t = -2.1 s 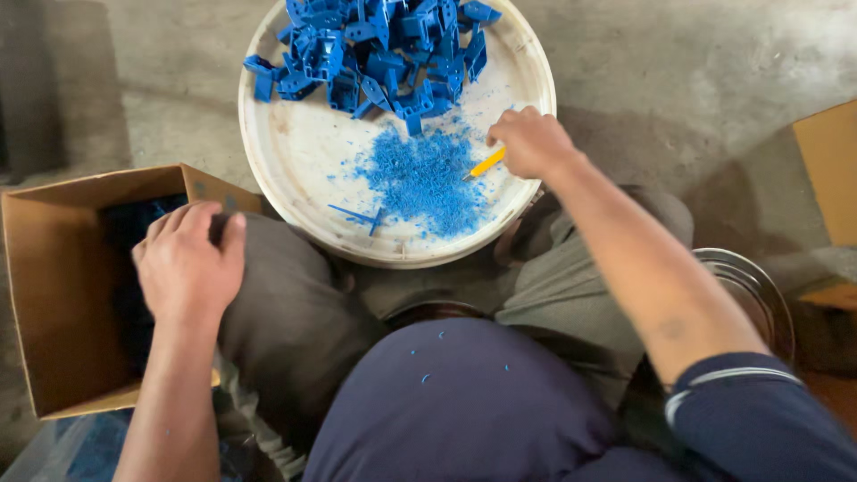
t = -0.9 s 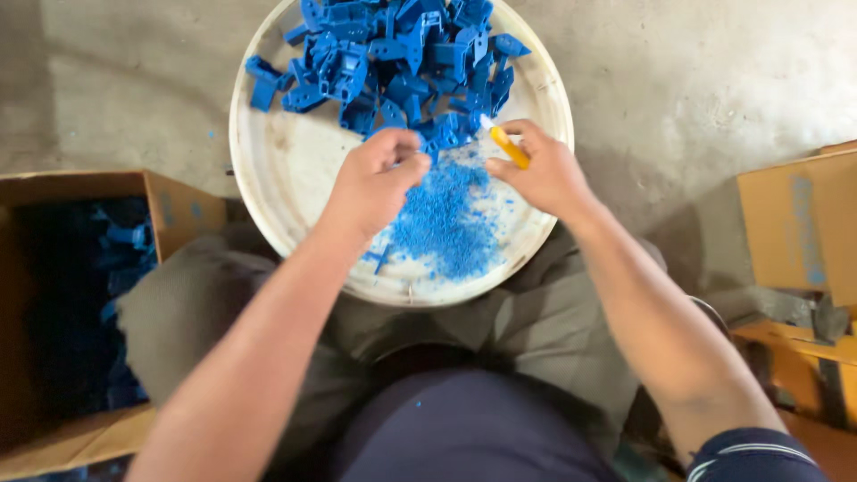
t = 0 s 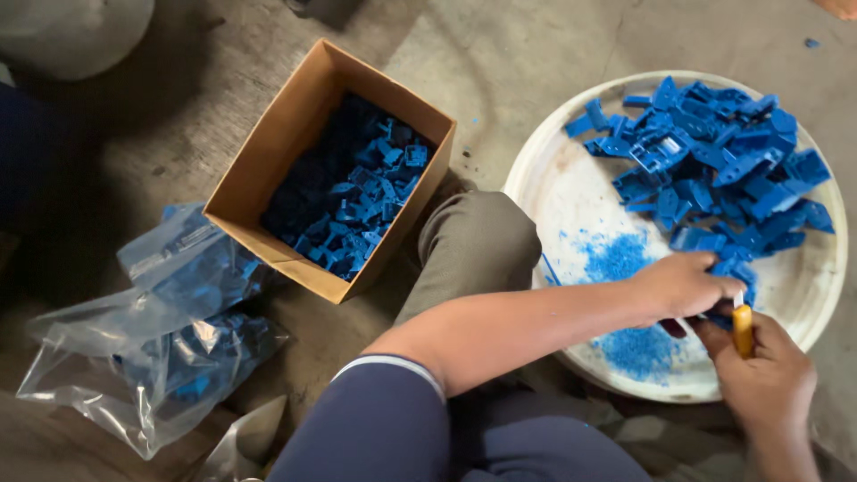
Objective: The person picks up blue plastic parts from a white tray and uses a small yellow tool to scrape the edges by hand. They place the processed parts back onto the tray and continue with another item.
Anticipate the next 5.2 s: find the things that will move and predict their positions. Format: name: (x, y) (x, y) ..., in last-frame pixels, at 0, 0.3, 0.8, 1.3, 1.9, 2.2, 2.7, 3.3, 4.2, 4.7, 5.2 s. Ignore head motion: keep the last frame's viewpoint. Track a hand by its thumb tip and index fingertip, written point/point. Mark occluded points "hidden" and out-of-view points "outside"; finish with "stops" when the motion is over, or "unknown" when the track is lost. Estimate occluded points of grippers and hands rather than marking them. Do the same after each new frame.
small yellow scraping knife: (742, 328) (783, 334) (734, 305) (726, 314) (760, 331) (707, 312) (702, 318) (685, 317) stops
blue plastic part: (732, 281) (703, 325) (685, 285) (706, 307) (680, 271) (660, 284) (652, 307) (645, 307) (645, 304) (643, 307) (645, 301)
left hand: (742, 285)/(731, 287) (701, 321)/(712, 300) (700, 286)/(711, 276) (709, 301)/(728, 293) (680, 256)/(686, 253) (689, 242)/(682, 248) (690, 270)/(689, 257) (684, 276)/(689, 264) (685, 271)/(686, 261) (682, 276)/(684, 265) (683, 270)/(680, 259)
right hand: (705, 320)/(719, 315) (757, 342)/(743, 312) (732, 309)/(739, 283) (713, 316)/(730, 313) (737, 320)/(739, 308) (708, 315)/(706, 296) (640, 328)/(693, 307) (629, 324)/(681, 317) (634, 318)/(681, 320) (630, 317)/(679, 321) (640, 315)/(677, 323)

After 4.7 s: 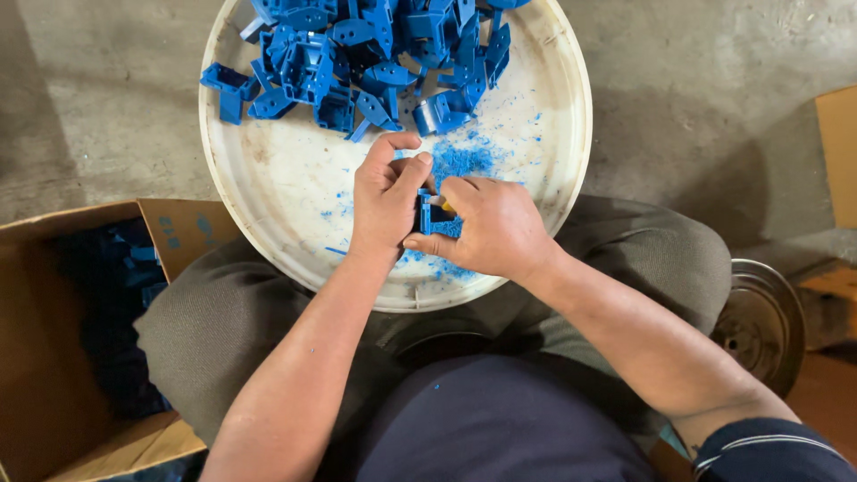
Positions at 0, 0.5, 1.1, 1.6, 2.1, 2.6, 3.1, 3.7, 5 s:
small yellow scraping knife: (449, 206) (447, 207) (447, 221) (470, 169) (462, 182) (457, 189) (455, 193) (451, 208) (457, 201)
blue plastic part: (427, 214) (424, 207) (423, 202) (423, 197) (429, 198) (425, 204) (426, 206) (413, 189) (417, 171)
left hand: (426, 159)/(421, 146) (421, 154)/(414, 145) (414, 151)/(409, 143) (406, 147)/(419, 173) (411, 150)/(422, 176) (414, 150)/(422, 177) (420, 152)/(432, 179) (402, 141)/(407, 171) (425, 171)/(415, 175)
right hand: (409, 249)/(451, 206) (406, 247)/(449, 212) (408, 239)/(457, 226) (430, 213)/(462, 170) (418, 241)/(460, 180) (415, 251)/(456, 186) (413, 251)/(458, 195) (421, 219)/(456, 219) (426, 213)/(462, 207)

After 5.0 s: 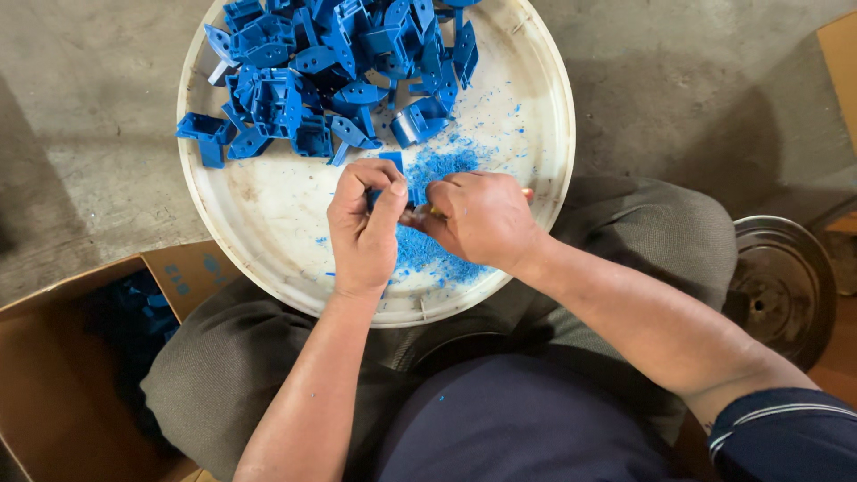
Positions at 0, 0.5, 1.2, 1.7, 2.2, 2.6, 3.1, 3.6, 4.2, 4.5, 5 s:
small yellow scraping knife: (437, 210) (421, 219) (420, 224) (443, 167) (439, 195) (435, 203) (429, 217) (430, 217) (432, 219) (432, 224) (434, 200)
blue plastic part: (390, 187) (390, 217) (396, 212) (392, 207) (401, 212) (405, 213) (403, 212) (401, 212) (401, 210) stops
left hand: (398, 187)/(389, 192) (365, 156)/(373, 185) (381, 158)/(377, 195) (366, 155)/(380, 175) (390, 161)/(397, 183) (399, 166)/(402, 187) (394, 162)/(396, 189) (393, 158)/(397, 188) (390, 156)/(393, 187) (383, 155)/(388, 187) (371, 158)/(381, 175)
right hand: (407, 227)/(443, 216) (416, 223)/(414, 213) (411, 228)/(413, 213) (438, 179)/(427, 173) (406, 259)/(428, 193) (404, 264)/(437, 203) (402, 260)/(435, 221) (399, 262)/(437, 220) (394, 260)/(439, 223) (398, 260)/(444, 229) (397, 241)/(428, 201)

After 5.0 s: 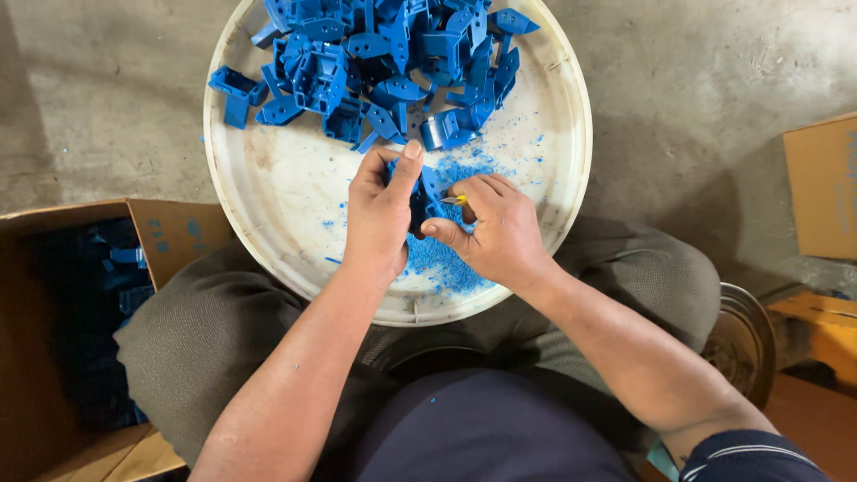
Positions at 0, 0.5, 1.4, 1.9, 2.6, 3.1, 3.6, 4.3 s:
small yellow scraping knife: (461, 199) (457, 202) (464, 214) (463, 205) (465, 184) (448, 201) (485, 203) (446, 216)
blue plastic part: (422, 198) (421, 201) (423, 192) (431, 184) (428, 202) (424, 207) (419, 199) (411, 194)
left hand: (406, 148)/(410, 167) (412, 151)/(411, 169) (400, 149)/(400, 165) (413, 155)/(412, 165) (415, 156)/(416, 174) (422, 157)/(419, 175) (427, 153)/(419, 168) (419, 149)/(406, 163)
right hand: (419, 233)/(452, 200) (420, 230)/(459, 204) (424, 236)/(462, 229) (429, 216)/(463, 217) (469, 177)/(476, 184) (451, 199)/(463, 202) (462, 204)/(479, 197) (445, 221)/(450, 230)

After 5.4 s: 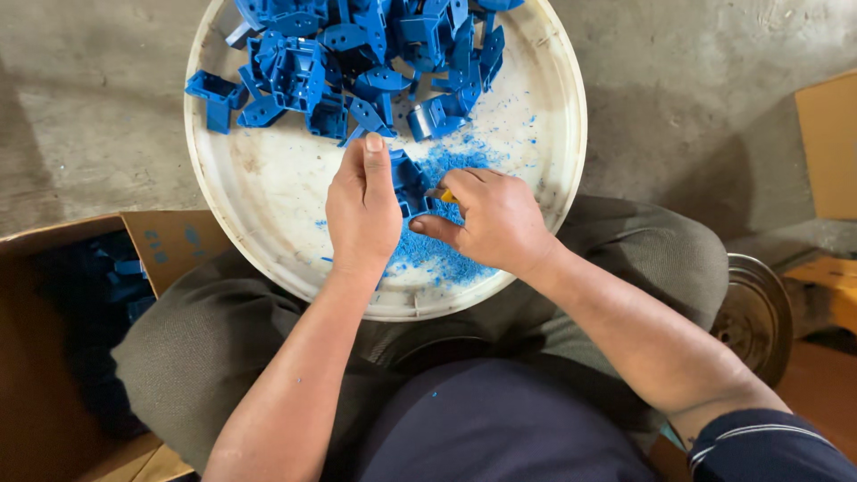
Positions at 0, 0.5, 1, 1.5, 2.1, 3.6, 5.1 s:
small yellow scraping knife: (447, 195) (444, 208) (453, 199) (462, 185) (469, 173) (453, 196) (462, 183)
blue plastic part: (406, 187) (407, 190) (397, 180) (410, 181) (420, 183) (422, 203) (423, 202)
left hand: (373, 141)/(389, 164) (377, 140)/(389, 160) (359, 143)/(373, 153) (395, 150)/(389, 135) (405, 153)/(391, 166) (410, 161)/(406, 182) (392, 160)/(414, 172)
right hand: (411, 229)/(444, 197) (411, 230)/(449, 214) (418, 230)/(444, 206) (430, 213)/(436, 185) (451, 191)/(442, 174) (415, 245)/(461, 205) (423, 227)/(457, 185)

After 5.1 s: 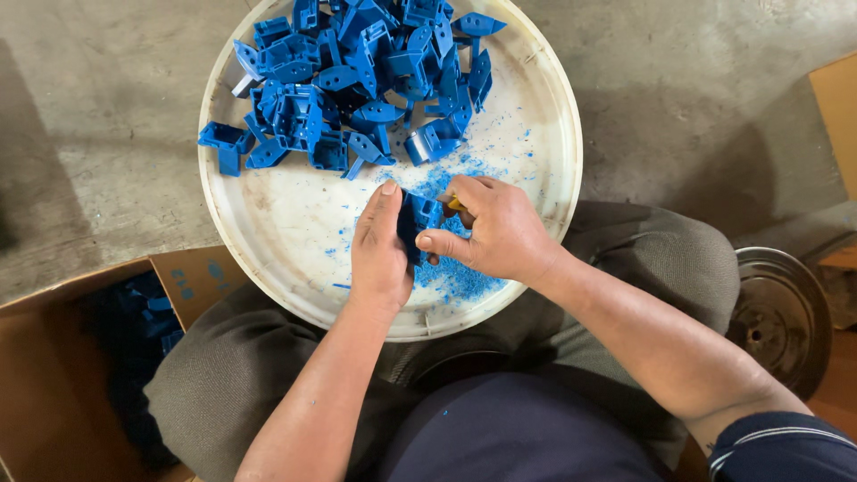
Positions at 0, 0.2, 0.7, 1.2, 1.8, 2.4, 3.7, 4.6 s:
small yellow scraping knife: (455, 204) (454, 207) (455, 208) (451, 212) (445, 230) (445, 211) (444, 216) (438, 213)
blue plastic part: (419, 224) (420, 225) (421, 225) (417, 227) (409, 221) (414, 217) (406, 207) (408, 230)
left hand: (386, 187)/(408, 196) (387, 185)/(408, 198) (389, 188)/(409, 207) (393, 186)/(403, 215) (371, 185)/(390, 211) (389, 188)/(398, 211) (403, 214)/(396, 201) (386, 178)/(402, 205)
right hand: (419, 249)/(451, 205) (418, 248)/(454, 209) (415, 248)/(453, 211) (414, 250)/(455, 216) (414, 254)/(447, 239) (415, 242)/(444, 207) (411, 243)/(454, 227) (410, 283)/(433, 211)

